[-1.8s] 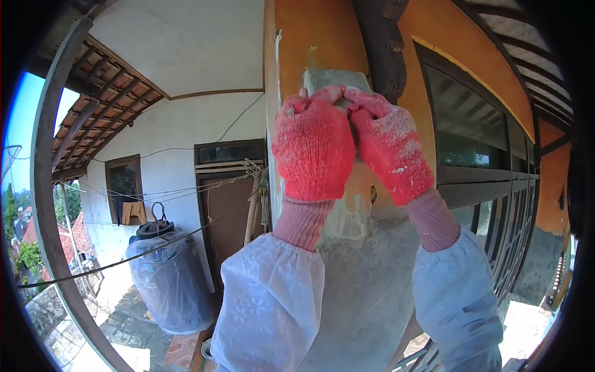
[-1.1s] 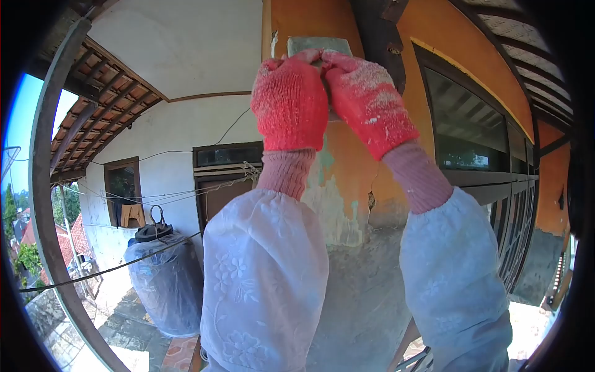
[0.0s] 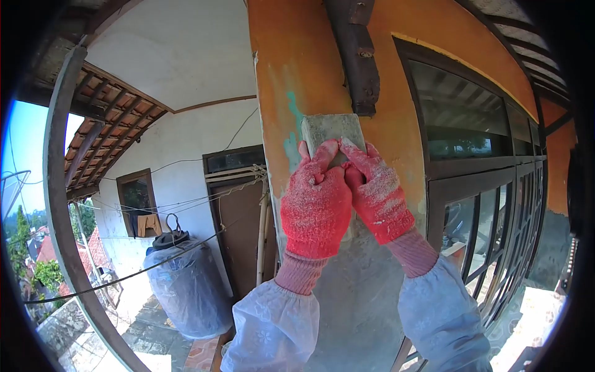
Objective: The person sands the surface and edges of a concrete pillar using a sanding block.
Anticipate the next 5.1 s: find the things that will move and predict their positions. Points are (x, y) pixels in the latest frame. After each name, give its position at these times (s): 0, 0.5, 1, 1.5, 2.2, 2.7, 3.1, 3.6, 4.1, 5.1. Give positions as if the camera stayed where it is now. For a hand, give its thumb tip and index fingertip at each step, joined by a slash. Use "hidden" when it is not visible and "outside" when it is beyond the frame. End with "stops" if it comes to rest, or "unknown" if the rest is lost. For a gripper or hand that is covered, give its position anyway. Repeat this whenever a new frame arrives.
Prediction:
gray rectangular sanding block: (334, 141) (304, 104) (243, 151) (267, 162) (315, 104) (324, 132) (322, 137) (310, 102) (317, 136) (317, 99)
left hand: (337, 175)/(335, 151) (260, 313)/(258, 288) outside outside outside outside outside/(299, 365) (299, 246)/(282, 229) stops
right hand: (348, 169)/(341, 145) (291, 134)/(293, 93) (255, 185)/(228, 156) (278, 207)/(252, 171) (316, 135)/(306, 92) (322, 164)/(314, 119) (317, 166)/(313, 115) (298, 131)/(301, 86) (314, 166)/(315, 114) (319, 135)/(311, 82)

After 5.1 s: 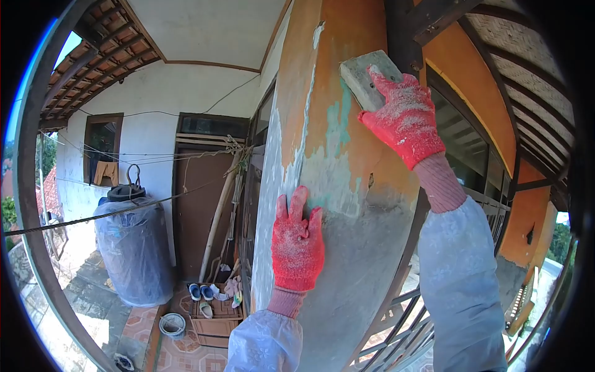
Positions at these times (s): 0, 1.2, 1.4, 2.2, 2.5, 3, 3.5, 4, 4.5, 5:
gray rectangular sanding block: (377, 84) (363, 78) (374, 96) (383, 81) (373, 79) (298, 160) (321, 139) (375, 164) (399, 256) (409, 249)
left hand: (317, 215)/(303, 194) (317, 215)/(303, 193) (315, 215)/(302, 194) (317, 215)/(303, 194) (316, 215)/(303, 196) (291, 227)/(271, 204) (273, 297)/(249, 267) (326, 306)/(314, 274) (392, 252)/(374, 244) (404, 260)/(393, 240)
right hand: (366, 113)/(376, 68) (357, 110)/(358, 65) (371, 128)/(372, 83) (372, 110)/(379, 68) (371, 114)/(370, 68) (305, 195)/(290, 150) (315, 173)/(317, 132) (351, 201)/(370, 160) (402, 266)/(405, 245) (403, 286)/(414, 245)

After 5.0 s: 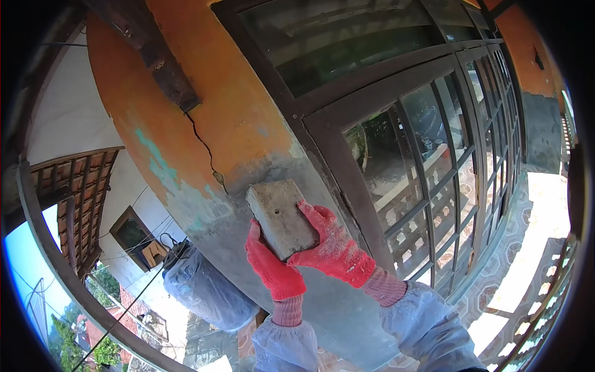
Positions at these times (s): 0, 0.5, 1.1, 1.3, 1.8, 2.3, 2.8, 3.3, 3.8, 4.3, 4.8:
gray rectangular sanding block: (284, 219) (295, 207) (293, 208) (306, 196) (309, 191) (303, 192) (317, 170) (308, 144) (311, 161) (295, 145) (302, 159)
left hand: (274, 238)/(253, 223) (268, 209)/(265, 196) (280, 210)/(256, 194) (295, 195)/(263, 178) (304, 197)/(294, 178) (302, 202)/(294, 184) (320, 183)/(311, 164) (315, 171)/(313, 153) (313, 186)/(314, 180) (301, 176)/(304, 170) (308, 185)/(311, 187)
right hand: (287, 265)/(302, 204) (306, 252)/(314, 193) (305, 247)/(312, 190) (317, 235)/(325, 180) (331, 198)/(328, 172) (324, 197)/(329, 170) (338, 177)/(335, 160) (338, 152)/(332, 139) (335, 168)/(328, 160) (327, 159)/(320, 150) (331, 163)/(322, 156)

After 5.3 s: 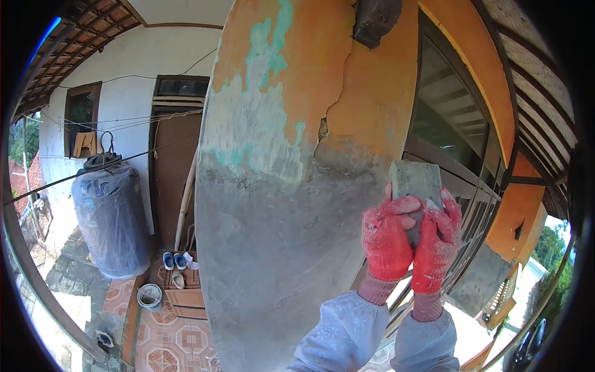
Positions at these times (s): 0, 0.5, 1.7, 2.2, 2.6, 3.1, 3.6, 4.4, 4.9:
gray rectangular sanding block: (416, 193) (417, 181) (420, 172) (415, 197) (408, 214) (420, 168) (362, 179) (320, 182) (327, 85)
left hand: (412, 218)/(409, 228) (415, 209)/(409, 219) (415, 196)/(414, 207) (409, 223)/(416, 221) (399, 237)/(409, 237) (414, 185)/(416, 199) (371, 214)/(358, 224) (303, 218)/(297, 233) (308, 114)/(292, 122)
right hand: (427, 215)/(427, 202) (427, 207)/(427, 198) (429, 202)/(430, 190) (420, 221)/(421, 212) (412, 229)/(415, 221) (419, 189)/(424, 179) (355, 222)/(370, 191) (323, 222)/(328, 200) (332, 132)/(338, 104)

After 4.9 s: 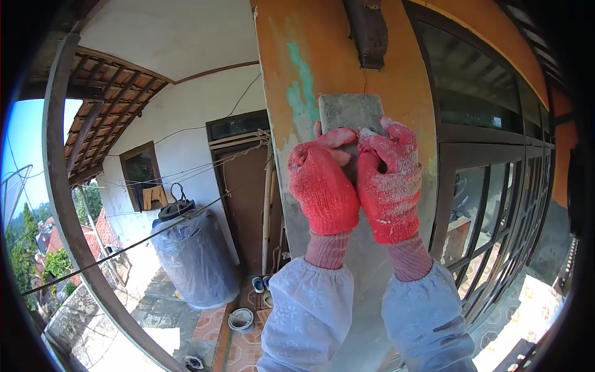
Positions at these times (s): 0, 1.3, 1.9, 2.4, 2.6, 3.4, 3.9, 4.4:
gray rectangular sanding block: (352, 131) (306, 168) (315, 168) (313, 116) (325, 164) (341, 114) (318, 74) (303, 57)
left hand: (346, 156)/(337, 166) (313, 197)/(302, 199) (319, 191)/(310, 196) (308, 141)/(297, 145) (326, 189)/(315, 192) (348, 139)/(345, 143) (327, 90)/(330, 86) (315, 76)/(318, 70)
right hand: (366, 160)/(364, 142) (308, 203)/(307, 174) (315, 197)/(317, 171) (309, 145)/(312, 122) (323, 198)/(326, 174) (345, 143)/(348, 120) (335, 88)/(333, 69) (321, 74)/(317, 56)

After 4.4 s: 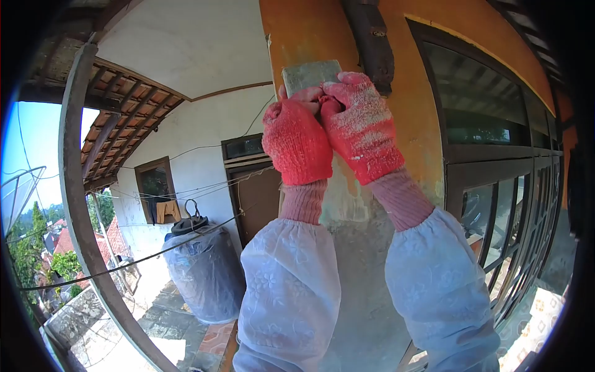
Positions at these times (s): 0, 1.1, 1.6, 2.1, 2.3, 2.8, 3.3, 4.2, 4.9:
gray rectangular sanding block: (314, 89) (309, 66) (274, 98) (266, 212) (359, 128) (334, 167) (284, 234) (322, 156) (372, 187)
left hand: (326, 107)/(328, 102) (265, 226)/(265, 204) (267, 350)/(281, 342) outside outside outside outside outside outside
right hand: (331, 105)/(328, 87) (304, 100)/(310, 51) (278, 130)/(268, 87) (278, 245)/(248, 218) (329, 169)/(333, 128) (320, 197)/(329, 155) (296, 246)/(283, 215) (316, 188)/(311, 147) (353, 215)/(367, 173)

